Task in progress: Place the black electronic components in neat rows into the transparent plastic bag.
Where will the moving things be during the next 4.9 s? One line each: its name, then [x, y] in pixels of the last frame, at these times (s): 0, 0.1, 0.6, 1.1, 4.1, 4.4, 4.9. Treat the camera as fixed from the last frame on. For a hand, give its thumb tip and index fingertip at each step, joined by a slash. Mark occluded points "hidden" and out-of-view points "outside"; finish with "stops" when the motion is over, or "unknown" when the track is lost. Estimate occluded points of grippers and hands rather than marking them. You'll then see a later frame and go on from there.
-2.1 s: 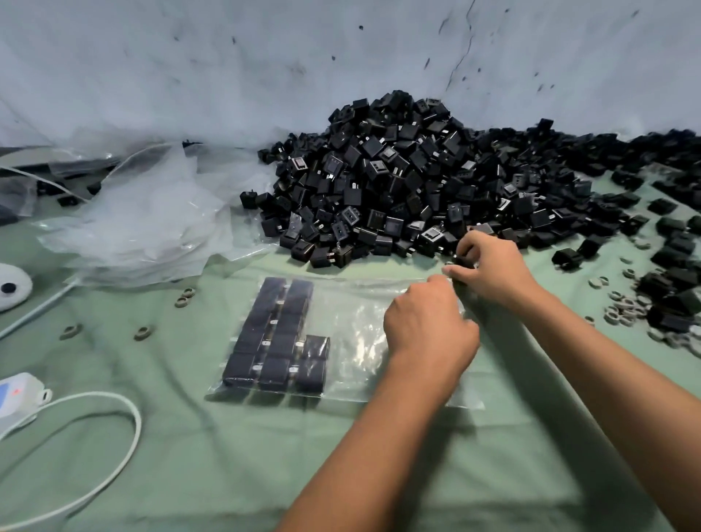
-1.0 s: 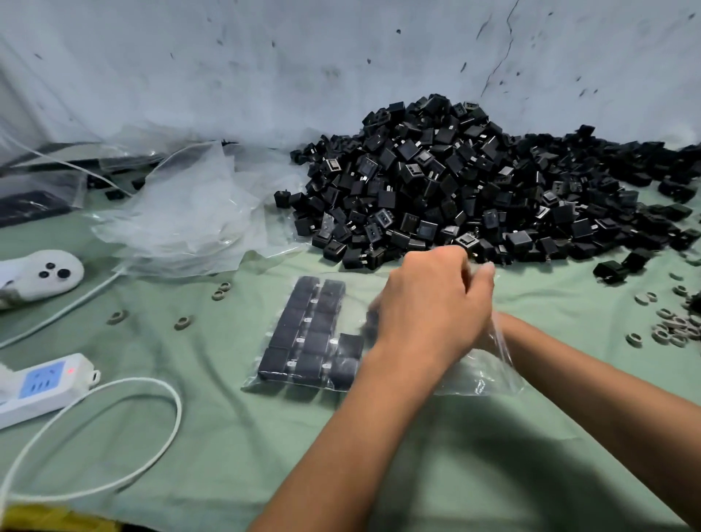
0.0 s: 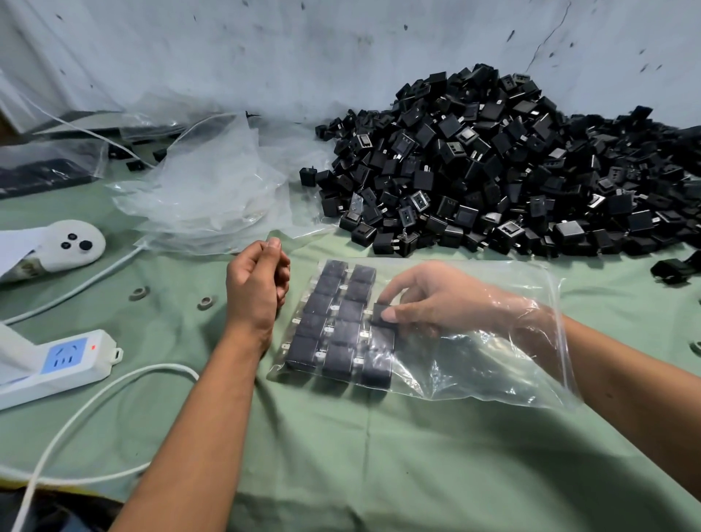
black plug adapter: [384, 242] [384, 242] [384, 242] [384, 242] [420, 296] [407, 291] [390, 291]
left hand: [277, 237]/[286, 262] [276, 238]/[286, 261] [275, 237]/[284, 261] [277, 239]/[288, 264] [408, 203]/[403, 230] [292, 225]/[297, 249] [298, 228]/[304, 252]
right hand: [380, 313]/[376, 308] [379, 313]/[374, 307] [463, 313]/[450, 306] [530, 207]/[522, 221] [427, 298]/[420, 296] [415, 296]/[406, 286] [398, 295]/[384, 285]

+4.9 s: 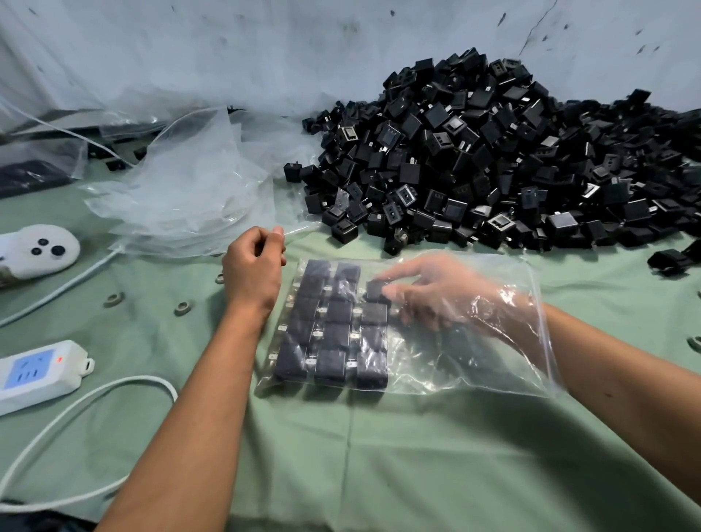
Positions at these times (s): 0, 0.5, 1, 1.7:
right hand: [383, 295]/[369, 285] [385, 289]/[376, 279] [544, 293]/[554, 307] [351, 232]/[333, 234]

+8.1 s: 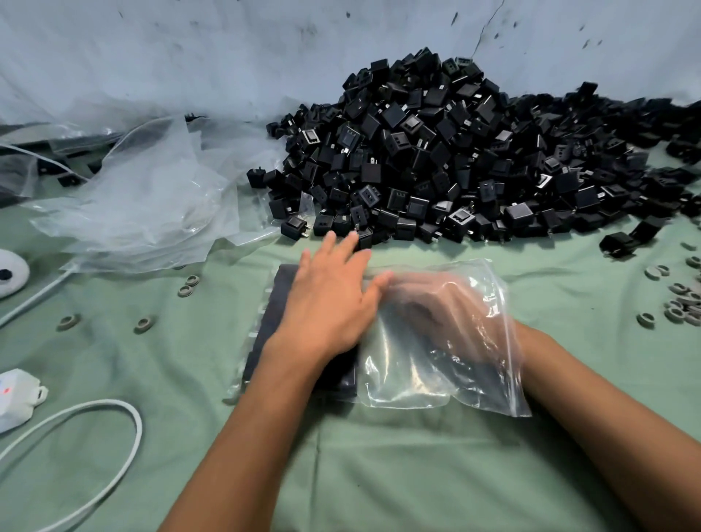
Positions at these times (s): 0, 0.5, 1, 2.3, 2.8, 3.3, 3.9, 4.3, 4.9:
transparent plastic bag: [381, 338] [384, 332] [384, 332] [384, 332] [379, 333] [387, 329] [388, 323] [387, 329] [387, 329]
black plug adapter: hidden hidden [484, 231] [431, 353] [406, 359] [382, 377] stops
left hand: [387, 270]/[368, 245] [406, 291]/[370, 247] [404, 290]/[372, 247] [413, 282]/[406, 246] [466, 250]/[472, 253] [443, 230]/[449, 219] [294, 257]/[296, 268] [353, 263]/[341, 242] [392, 298]/[364, 250]
right hand: [418, 255]/[382, 213] [531, 248]/[521, 249] [478, 243]/[473, 222] [431, 343]/[432, 334] [413, 358]/[404, 345] [393, 376]/[374, 367] [414, 355]/[388, 346] [405, 354]/[372, 336] [446, 212]/[438, 222]

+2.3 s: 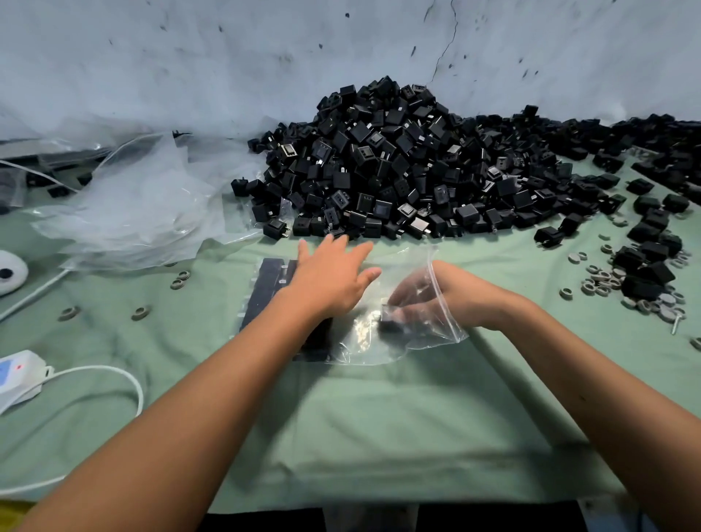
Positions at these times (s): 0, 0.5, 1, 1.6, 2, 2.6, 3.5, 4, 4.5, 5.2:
black plug adapter: [390, 320] [370, 328] [351, 344] stops
black plug adapter: hidden hidden hidden hidden hidden [330, 235] [338, 236] [480, 250] [411, 296] [375, 303]
left hand: [377, 268]/[371, 240] [417, 238]/[422, 240] [396, 221]/[401, 212] [276, 251]/[278, 262] [325, 252]/[316, 237] [359, 281]/[336, 244] stops
right hand: [390, 313]/[392, 308] [377, 328]/[370, 319] [361, 344]/[345, 339] [376, 322]/[356, 321] [369, 322]/[343, 312] [403, 210]/[397, 218] [331, 236]/[353, 242] [475, 246]/[477, 247] [412, 290]/[408, 299] [378, 288]/[361, 282]

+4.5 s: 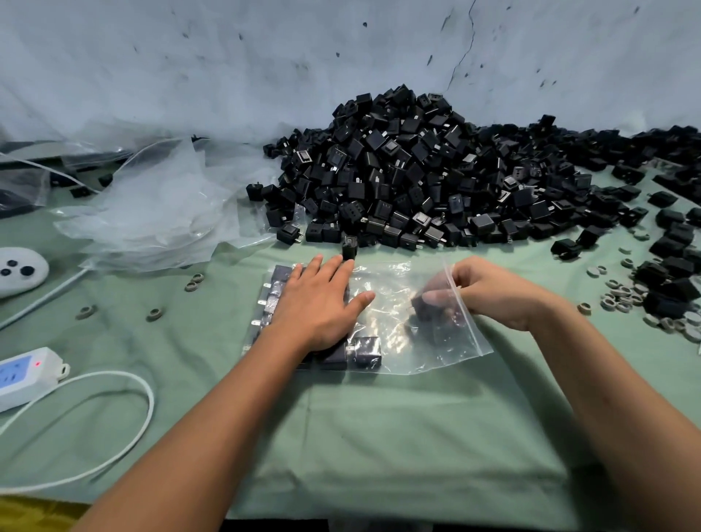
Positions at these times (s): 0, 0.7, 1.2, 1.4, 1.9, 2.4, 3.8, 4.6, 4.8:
black plug adapter: [425, 306] [389, 312] [383, 317] [371, 324] [370, 330] stops
black plug adapter: [349, 248] [349, 248] [349, 248] [349, 248] [349, 248] [349, 248] [484, 286] [390, 302] [381, 297]
right hand: [426, 300]/[422, 309] [391, 297]/[374, 291] [383, 311]/[379, 307] [373, 320]/[371, 317] [366, 325]/[371, 326] [382, 323]/[384, 319] [480, 279]/[482, 275] [390, 302]/[394, 300] [379, 293]/[375, 296]

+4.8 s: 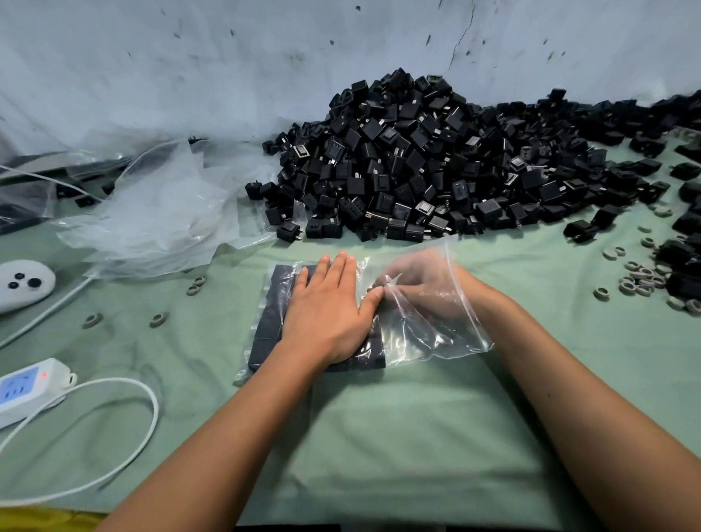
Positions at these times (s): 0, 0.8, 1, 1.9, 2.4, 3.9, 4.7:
black plug adapter: [383, 292] [377, 297] [376, 297] [375, 307] stops
black plug adapter: [289, 231] [289, 231] [289, 231] [289, 231] [281, 233] [407, 286] [372, 282]
left hand: [378, 286]/[351, 251] [377, 286]/[350, 252] [375, 284]/[350, 252] [367, 287]/[350, 251] [366, 293]/[346, 257] [369, 287]/[351, 251] [368, 287]/[349, 249]
right hand: [380, 289]/[377, 292] [377, 290]/[368, 294] [373, 289]/[363, 293] [483, 243]/[470, 243] [297, 235]/[266, 230] [410, 290]/[400, 281] [385, 271]/[382, 283]

